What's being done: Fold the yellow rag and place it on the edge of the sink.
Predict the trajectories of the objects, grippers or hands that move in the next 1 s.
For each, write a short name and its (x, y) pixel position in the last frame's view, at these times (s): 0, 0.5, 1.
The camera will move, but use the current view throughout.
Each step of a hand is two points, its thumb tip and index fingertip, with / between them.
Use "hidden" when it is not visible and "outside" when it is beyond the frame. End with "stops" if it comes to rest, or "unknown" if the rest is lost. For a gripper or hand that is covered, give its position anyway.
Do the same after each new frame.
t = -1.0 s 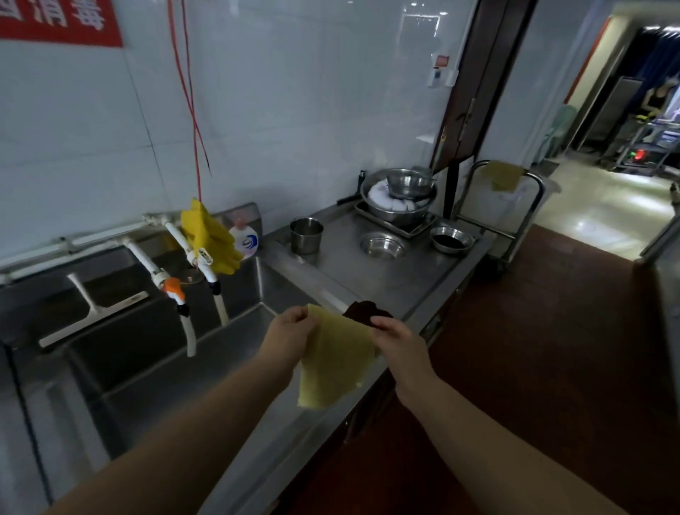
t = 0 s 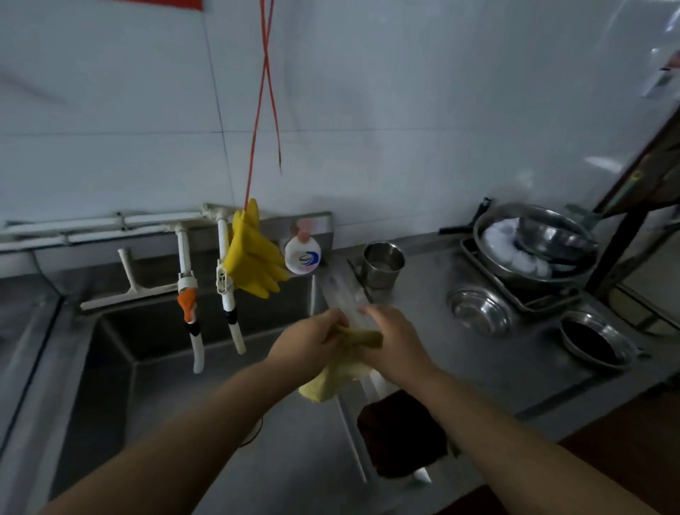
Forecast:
yellow rag: (340, 364) (369, 300) (340, 290)
left hand: (342, 331)/(348, 330) (346, 298)/(343, 296) (322, 293)/(307, 287)
right hand: (349, 346)/(354, 315) (380, 283)/(391, 291) (357, 277)/(357, 271)

